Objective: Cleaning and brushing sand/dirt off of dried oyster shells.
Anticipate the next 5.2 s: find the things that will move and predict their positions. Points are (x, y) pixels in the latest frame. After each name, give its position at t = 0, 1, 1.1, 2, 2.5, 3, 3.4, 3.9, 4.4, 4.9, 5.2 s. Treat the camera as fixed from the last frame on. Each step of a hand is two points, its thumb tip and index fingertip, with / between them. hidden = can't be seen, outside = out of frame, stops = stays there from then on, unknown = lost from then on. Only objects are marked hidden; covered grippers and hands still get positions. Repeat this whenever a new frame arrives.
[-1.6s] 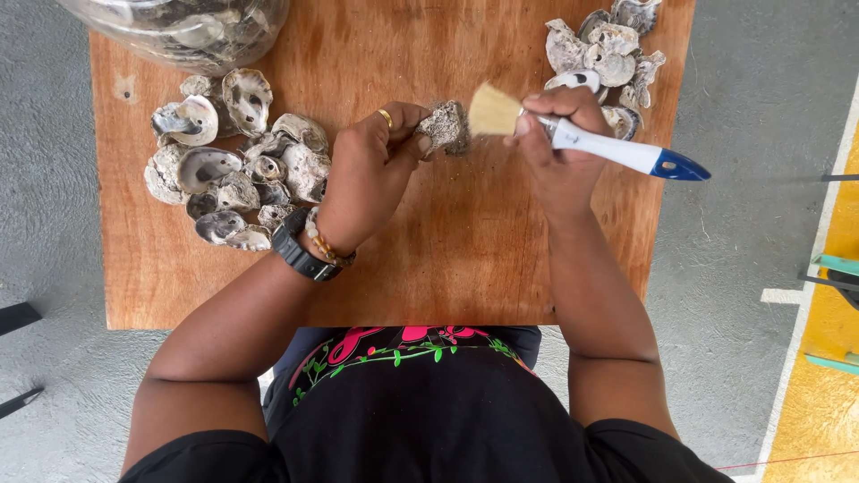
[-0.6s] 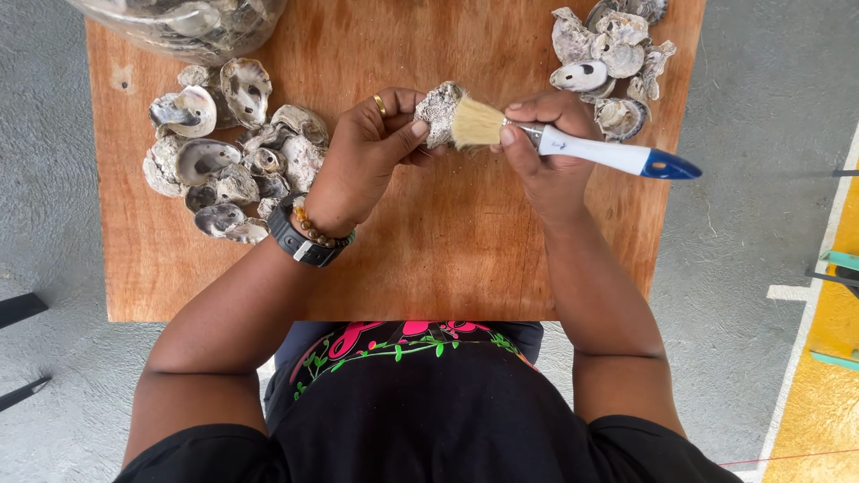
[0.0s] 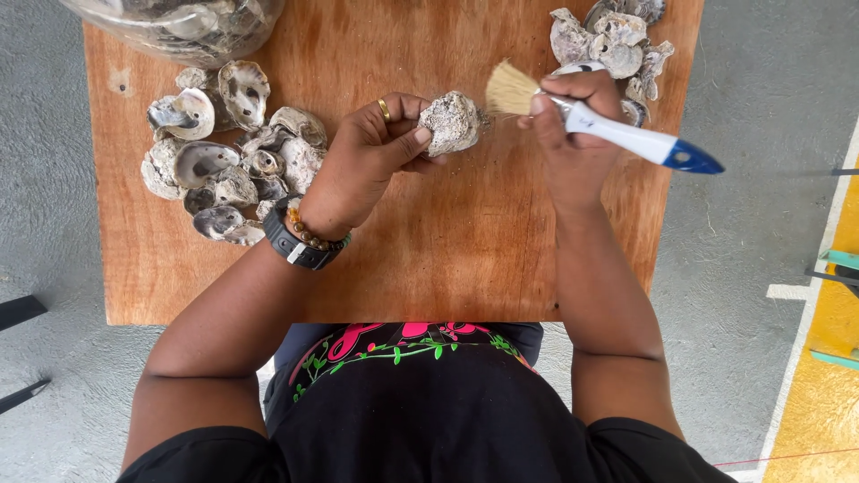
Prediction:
paintbrush with white and blue handle: (601, 126) (598, 161) (582, 176) (542, 204) (540, 232) (535, 217) (552, 205) (537, 219) (509, 226) (524, 206) (513, 223)
left hand: (422, 129)/(435, 117) (453, 170)/(445, 92) (456, 170)/(450, 92) (447, 168)/(439, 90) stops
right hand: (539, 97)/(548, 91) (548, 147)/(567, 120) (526, 163)/(541, 137) (491, 159)/(515, 154) (491, 181)/(509, 177) (489, 164)/(506, 161) (504, 155)/(526, 153) (485, 173)/(509, 168) (464, 178)/(491, 172) (483, 156)/(505, 152) (474, 174)/(492, 168)

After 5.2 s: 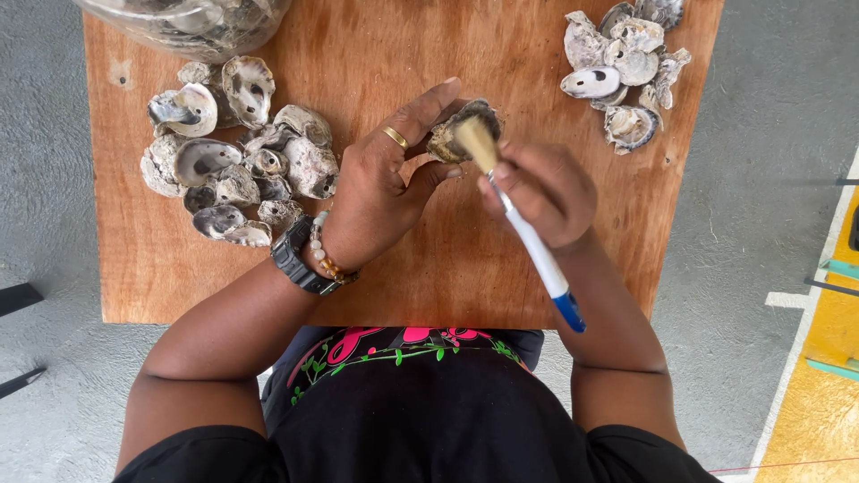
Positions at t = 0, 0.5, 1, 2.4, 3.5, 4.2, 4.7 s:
paintbrush with white and blue handle: (521, 225) (540, 206) (552, 225) (554, 168) (693, 91) (735, 78) (553, 168)
rough gray-brown oyster shell: (463, 130) (459, 128) (453, 128) (432, 163) (716, 57) (703, 34) (703, 34)
oblong beige oyster shell with hole: (248, 89) (248, 89) (248, 89) (248, 89) (259, 77) (448, 96) (456, 94)
left hand: (458, 170)/(450, 83) (452, 167)/(447, 81) (452, 166)/(444, 80) (458, 117)/(451, 115) (223, 79)/(228, 76) (431, 100)/(443, 101) (440, 104)/(446, 65)
right hand: (481, 174)/(500, 169) (501, 155)/(524, 150) (506, 177)/(533, 169) (475, 150)/(498, 127) (690, 61)/(705, 57) (708, 31)/(731, 30) (488, 143)/(505, 121)

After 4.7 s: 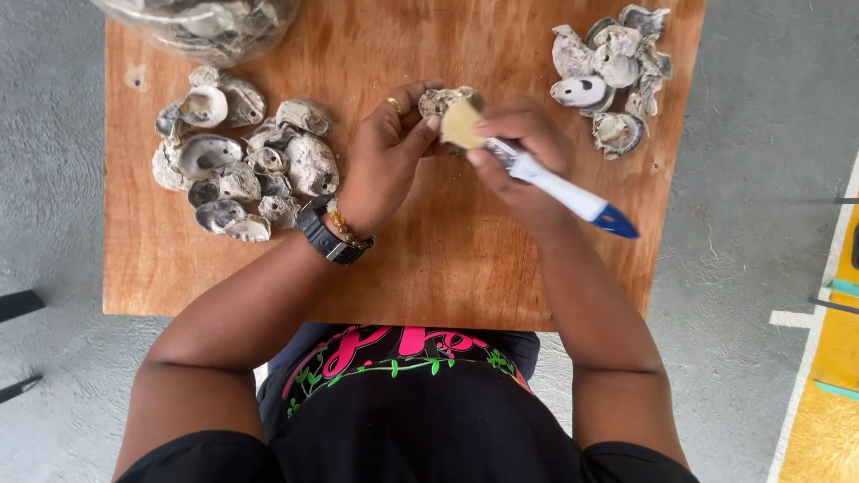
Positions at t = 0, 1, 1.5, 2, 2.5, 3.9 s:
paintbrush with white and blue handle: (537, 172) (578, 177) (571, 179) (532, 191) (554, 198) (602, 171)
oblong beige oyster shell with hole: (450, 107) (445, 93) (454, 103) (467, 114) (462, 114) (460, 114)
left hand: (435, 118)/(441, 85) (429, 101)/(436, 66) (443, 116)/(444, 68) (464, 143)/(464, 92) (465, 144)/(464, 92) (454, 137)/(456, 91)
right hand: (478, 150)/(493, 129) (517, 124)/(534, 127) (507, 135)/(530, 127) (478, 139)/(499, 139) (499, 137)/(524, 138) (544, 121)/(550, 120)

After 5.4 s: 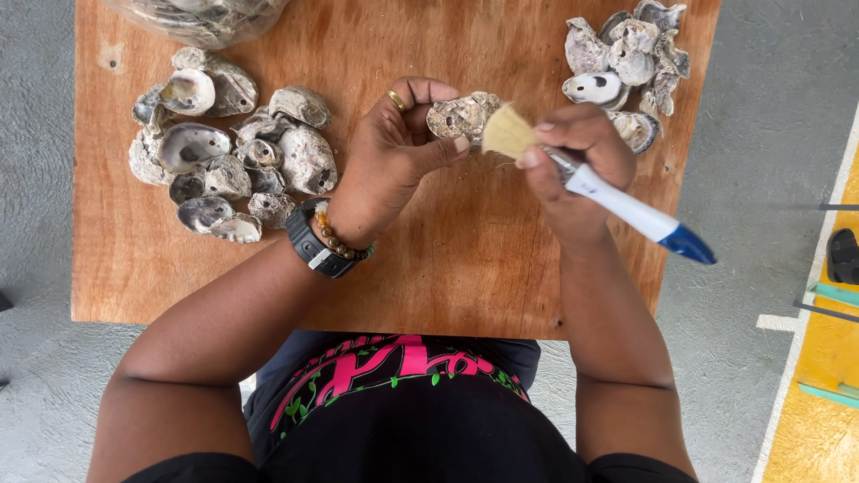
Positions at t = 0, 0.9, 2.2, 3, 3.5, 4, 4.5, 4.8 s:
paintbrush with white and blue handle: (596, 188) (603, 180) (591, 225) (609, 231) (575, 222) (612, 198) (610, 201) (597, 194)
oblong beige oyster shell with hole: (463, 118) (457, 115) (460, 146) (471, 152) (473, 148) (469, 154) (465, 142) (466, 141)
left hand: (461, 142)/(455, 97) (453, 137)/(445, 95) (455, 149)/(462, 128) (466, 145)/(472, 127) (461, 147)/(465, 122) (462, 149)/(478, 123) (451, 151)/(461, 101) (451, 153)/(463, 110)
right hand: (533, 139)/(545, 136) (542, 122)/(560, 121) (525, 179)/(551, 167) (535, 185)/(543, 178) (508, 169)/(517, 168) (535, 149)/(542, 150) (539, 148)/(553, 145) (532, 141)/(545, 139)

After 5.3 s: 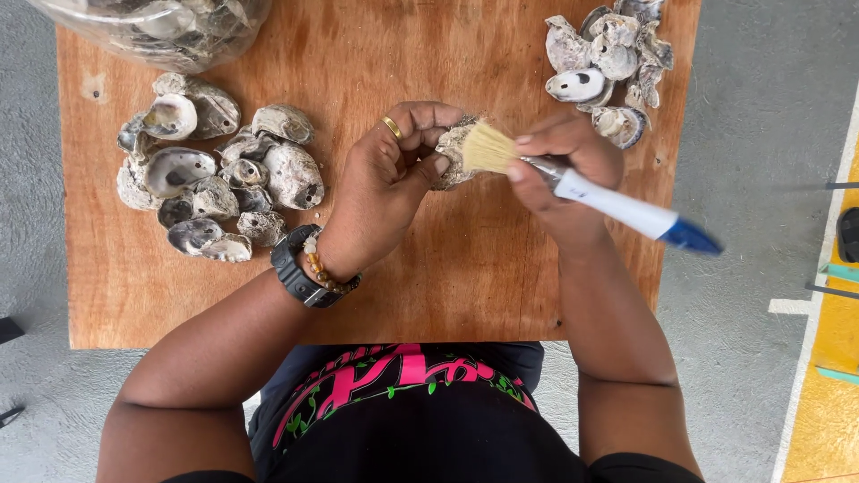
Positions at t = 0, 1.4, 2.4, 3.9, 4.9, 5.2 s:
paintbrush with white and blue handle: (588, 192) (572, 208) (579, 214) (582, 196) (519, 231) (523, 238)
oblong beige oyster shell with hole: (458, 153) (454, 148) (457, 146) (437, 143) (443, 150) (445, 150)
left hand: (441, 158)/(455, 115) (439, 156)/(441, 117) (440, 154)/(437, 101) (412, 121)/(457, 142) (417, 124)/(453, 139) (419, 124)/(461, 136)
right hand: (517, 155)/(535, 148) (501, 159)/(528, 159) (505, 168)/(526, 163) (508, 168)/(524, 147) (456, 186)/(468, 175) (457, 197)/(471, 186)

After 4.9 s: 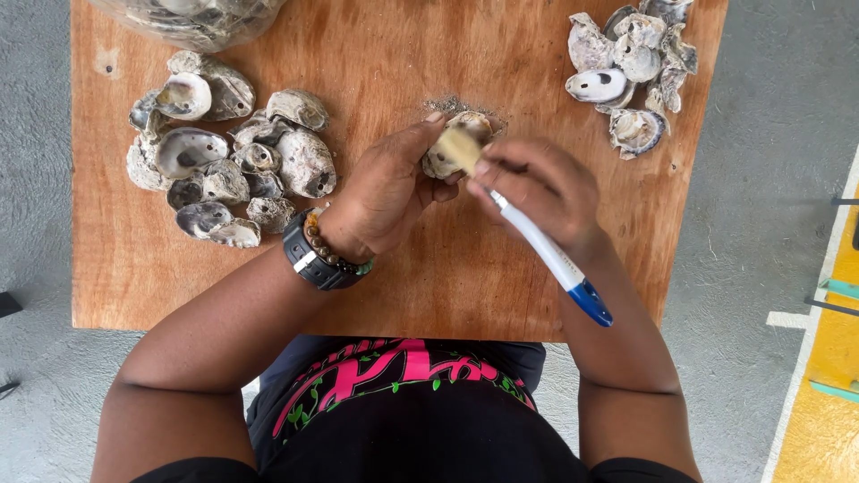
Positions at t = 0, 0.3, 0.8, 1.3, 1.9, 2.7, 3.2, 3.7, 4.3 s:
paintbrush with white and blue handle: (530, 231) (534, 237) (539, 225) (550, 219) (527, 239) (516, 233) (619, 163) (603, 171) (634, 195)
oblong beige oyster shell with hole: (456, 145) (459, 145) (453, 145) (451, 142) (452, 142) (457, 145) (474, 144) (467, 139) (477, 128)
left hand: (431, 118)/(467, 134) (434, 118)/(476, 131) (431, 119)/(463, 141) (427, 116)/(460, 133) (426, 114)/(460, 131) (433, 117)/(472, 132) (467, 151)/(500, 119) (464, 160)/(483, 98) (472, 157)/(483, 104)
right hand: (468, 182)/(481, 172) (469, 194)/(484, 183) (483, 172)/(504, 170) (493, 158)/(510, 159) (477, 175)/(493, 180) (472, 182)/(481, 175) (561, 135)/(583, 111) (526, 137)/(541, 123) (561, 132)/(565, 131)

